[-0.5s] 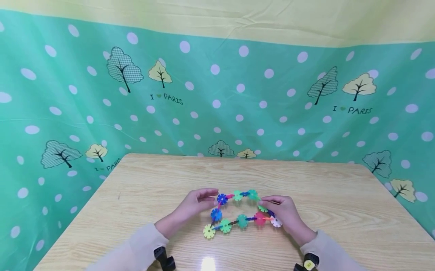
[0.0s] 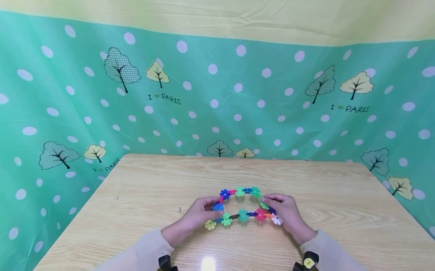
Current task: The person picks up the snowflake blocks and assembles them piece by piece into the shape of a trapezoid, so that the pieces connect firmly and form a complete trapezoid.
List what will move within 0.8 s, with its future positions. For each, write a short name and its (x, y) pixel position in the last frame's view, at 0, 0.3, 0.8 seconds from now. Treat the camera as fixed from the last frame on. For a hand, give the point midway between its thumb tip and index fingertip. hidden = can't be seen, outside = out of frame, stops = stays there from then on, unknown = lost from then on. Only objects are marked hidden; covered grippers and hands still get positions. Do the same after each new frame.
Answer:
colorful snowflake block trapezoid: (242, 207) (243, 202) (240, 193)
left hand: (220, 206) (221, 205) (218, 196)

